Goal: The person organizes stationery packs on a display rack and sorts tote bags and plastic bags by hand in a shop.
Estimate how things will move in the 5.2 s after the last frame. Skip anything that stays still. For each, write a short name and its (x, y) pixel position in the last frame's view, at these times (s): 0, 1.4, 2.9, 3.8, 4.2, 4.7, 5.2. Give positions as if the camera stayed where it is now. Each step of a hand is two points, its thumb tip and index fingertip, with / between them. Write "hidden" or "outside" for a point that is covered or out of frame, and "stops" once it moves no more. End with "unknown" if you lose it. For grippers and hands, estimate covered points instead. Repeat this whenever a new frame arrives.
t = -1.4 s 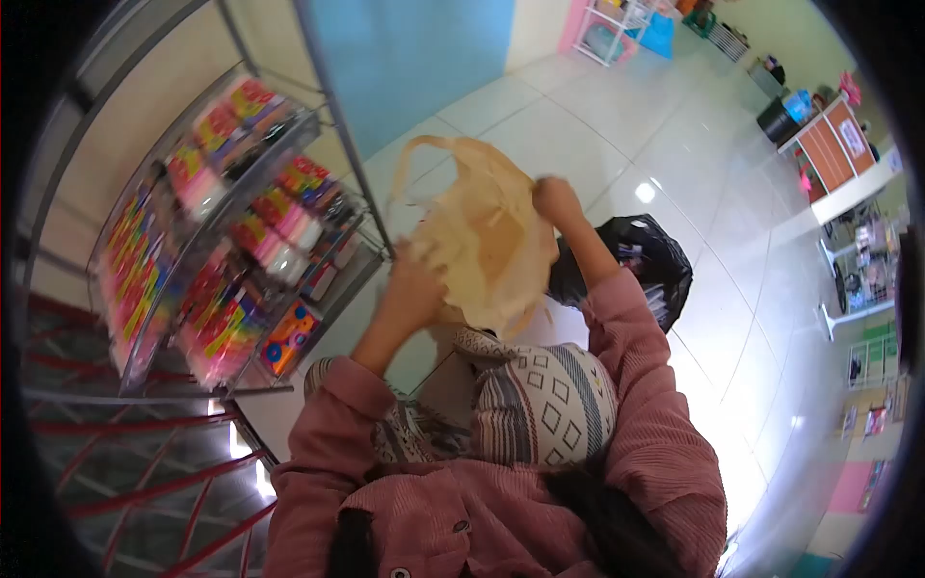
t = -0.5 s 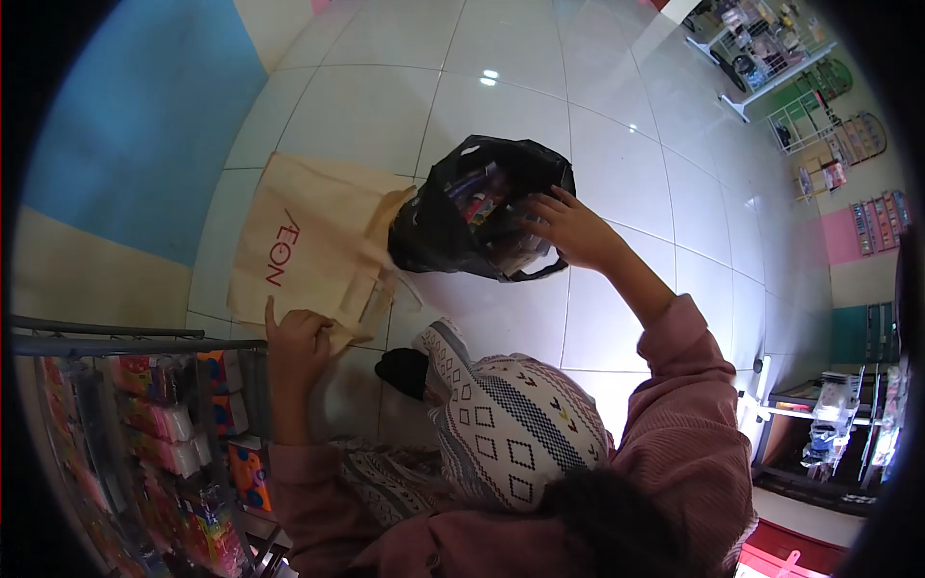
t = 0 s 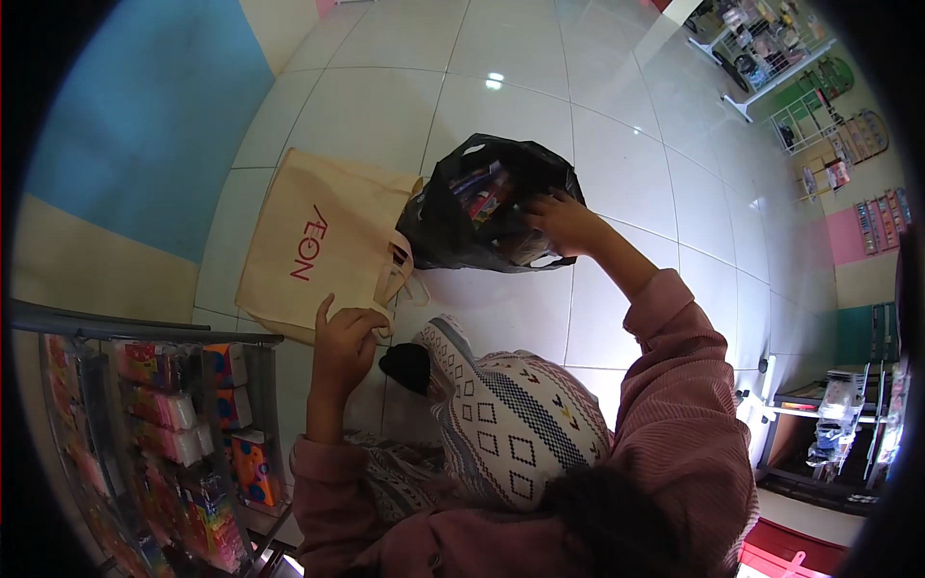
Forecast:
stack of astronaut stationery packs: hidden (496, 198) (194, 431) (276, 323) (409, 318) (421, 322) (467, 280)
white ruler set pack: hidden hidden (534, 223) (353, 323) (436, 353) (442, 346) (462, 318)
left hand: (368, 333)/(381, 326) (514, 310)/(467, 213) (205, 490)/(197, 442) (344, 359)/(335, 324) (431, 374)/(424, 347) (434, 363)/(405, 335) (456, 310)/(454, 272)
right hand: (557, 240)/(520, 216) (541, 28)/outside (546, 216)/(546, 197) (305, 233)/(310, 224) (432, 217)/(423, 208) (511, 202)/(491, 170) (487, 201)/(462, 175)

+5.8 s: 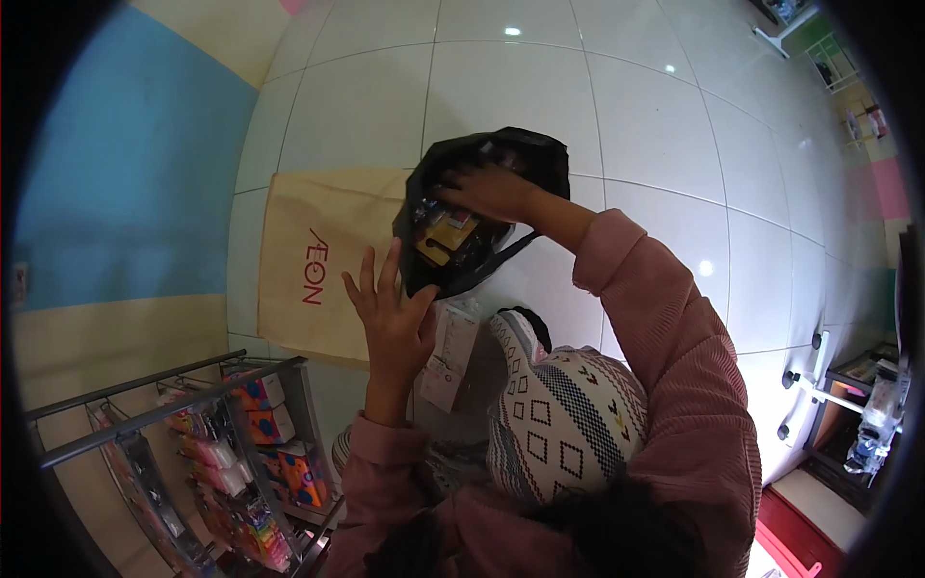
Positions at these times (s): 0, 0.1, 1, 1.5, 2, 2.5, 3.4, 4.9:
black plastic bag: (474, 210) (474, 209) (470, 204) (472, 205) (484, 203) (487, 212) (479, 215) (445, 231)
bunch of colorful pen packs: (444, 228) (444, 228) (451, 219) (451, 209) (674, 116) (610, 234) stops
left hand: (425, 303)/(433, 296) (425, 305)/(431, 300) (425, 304)/(431, 296) (424, 298)/(429, 287) (425, 304)/(431, 293) (433, 324)/(438, 313) (399, 355)/(402, 339) unknown
right hand: (468, 205)/(435, 192) (467, 201)/(433, 191) (474, 199)/(429, 192) (481, 199)/(440, 172) (666, 148)/(683, 112) (603, 217)/(623, 177) (436, 236)/(436, 217) unknown

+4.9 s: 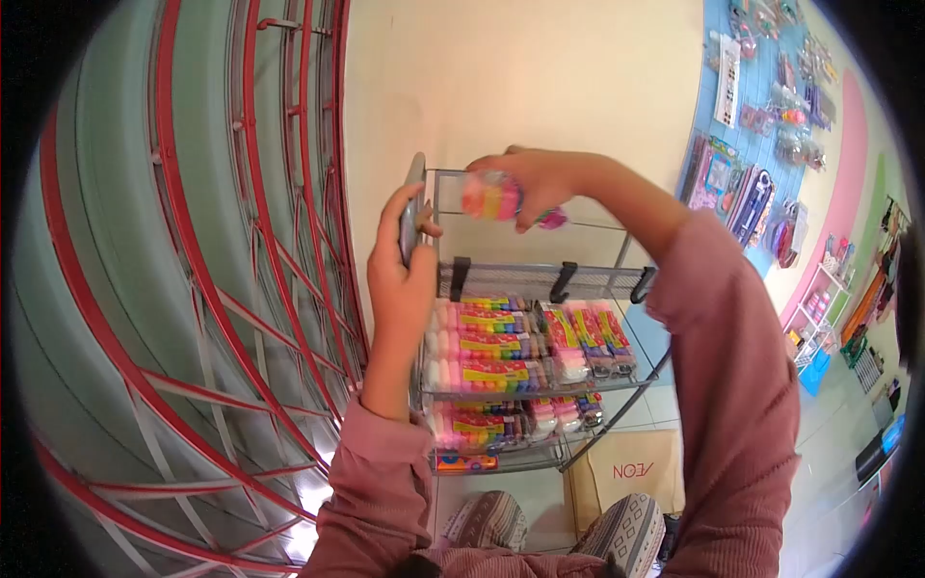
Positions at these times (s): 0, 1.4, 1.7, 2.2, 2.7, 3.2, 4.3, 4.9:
clear pack of colorful clay: (506, 199) hidden hidden hidden hidden (587, 258) hidden hidden
bunch of clear colorful clay packs: hidden hidden hidden hidden hidden (700, 529) (477, 223) (482, 233)
left hand: (418, 246)/(416, 187) (645, 405)/(650, 390) (667, 524)/(677, 518) (665, 516)/(682, 510) (671, 512)/(690, 503) (604, 411)/(624, 396) (415, 329)/(390, 276) (420, 317)/(383, 277)
right hand: (529, 228)/(477, 166) (688, 541)/(686, 542) (671, 541)/(685, 535) (670, 533)/(687, 531) (674, 530)/(688, 526) (710, 531)/(708, 505) (490, 253)/(458, 181) (725, 305)/(716, 250)

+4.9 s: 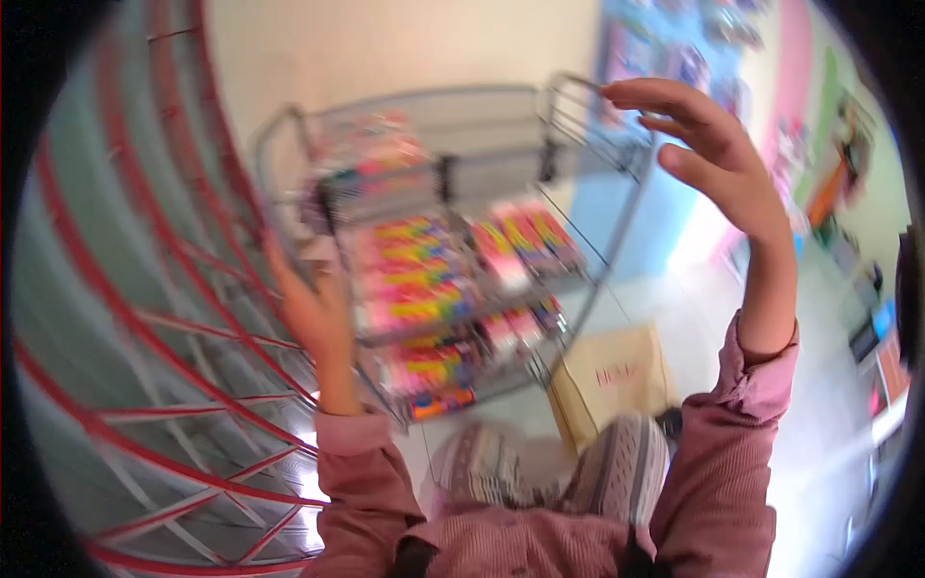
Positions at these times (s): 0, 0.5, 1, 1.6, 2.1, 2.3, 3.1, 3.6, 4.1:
black plastic bag: (671, 425) (671, 425) (657, 436) (673, 444) (673, 444) (673, 444) (673, 444) (673, 444) (682, 446)
clear pack of colorful clay: hidden hidden hidden (718, 419) (536, 63) (465, 109) (463, 131) hidden hidden
left hand: (319, 266)/(271, 238) (527, 332)/(543, 319) (585, 362)/(603, 349) (485, 290)/(485, 255) (416, 214)/(401, 162) (411, 215)/(396, 164) (407, 219)/(396, 169) (416, 201)/(383, 172) (590, 272)/(602, 251)
right hand: (656, 160)/(627, 97) (687, 428)/(688, 426) (633, 424)/(649, 424) (727, 431)/(717, 413) (575, 94)/(507, 24) (478, 116)/(421, 87) (487, 137)/(436, 106) (759, 322)/(748, 307) (670, 435)/(670, 431)

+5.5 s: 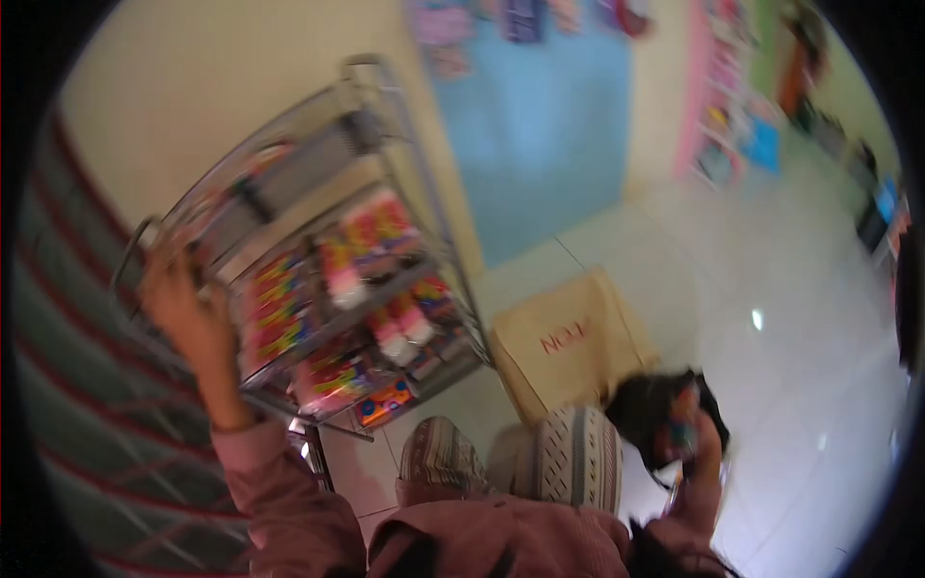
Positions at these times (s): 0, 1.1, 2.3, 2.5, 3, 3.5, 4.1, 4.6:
clear pack of colorful clay: (682, 425) (228, 191) hidden hidden hidden (233, 188) stops
clear pack of colorful clay: hidden hidden hidden hidden hidden hidden (386, 80) (318, 118)
left hand: (199, 269)/(178, 233) (190, 275)/(164, 248) (192, 237)/(170, 234) (329, 283)/(306, 259) (567, 377)/(586, 363) (392, 344)/(410, 314) (149, 291)/(139, 293) (151, 288)/(142, 293)
right hand: (682, 406)/(662, 408) (216, 221)/(189, 192) (676, 423)/(671, 415) (668, 407)/(674, 400) (650, 412)/(659, 398) (656, 411)/(663, 390) (370, 195)/(409, 26) (280, 142)/(322, 116)

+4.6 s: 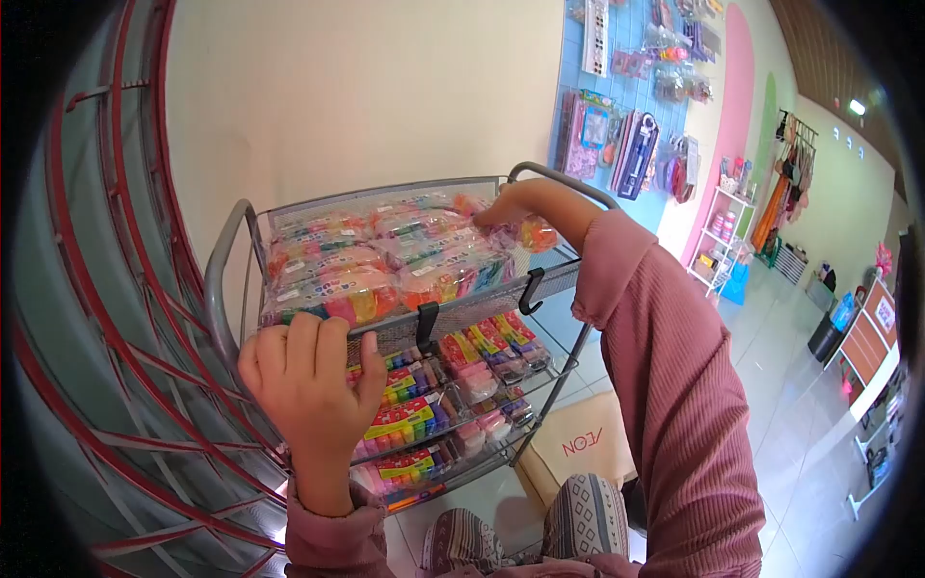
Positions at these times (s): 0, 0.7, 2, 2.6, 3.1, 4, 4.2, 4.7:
black plastic bag: (634, 506) (634, 506) (634, 506) (656, 513) (678, 457) (704, 489) stops
white ruler set pack: (547, 539) (547, 539) (547, 539) (547, 539) (547, 539) (615, 519) (632, 513) (562, 330)
orange stationery pack: hidden hidden hidden hidden hidden (593, 543) (588, 509) (506, 485)
clear pack of colorful clay: (516, 224) (504, 214) hidden hidden hidden hidden hidden (540, 234)
left hand: (364, 336)/(341, 335) (363, 337)/(340, 330) (573, 517)/(586, 501) (644, 539)/(646, 527) (640, 493)/(649, 491) (585, 542)/(580, 540) (580, 519)/(575, 506) (513, 497)/(496, 479)
right hand: (479, 228)/(504, 219) (534, 231)/(506, 202) (716, 554)/(716, 555) outside (651, 564)/(660, 561) (607, 543)/(605, 539) (659, 488)/(660, 478) (619, 300)/(604, 305)

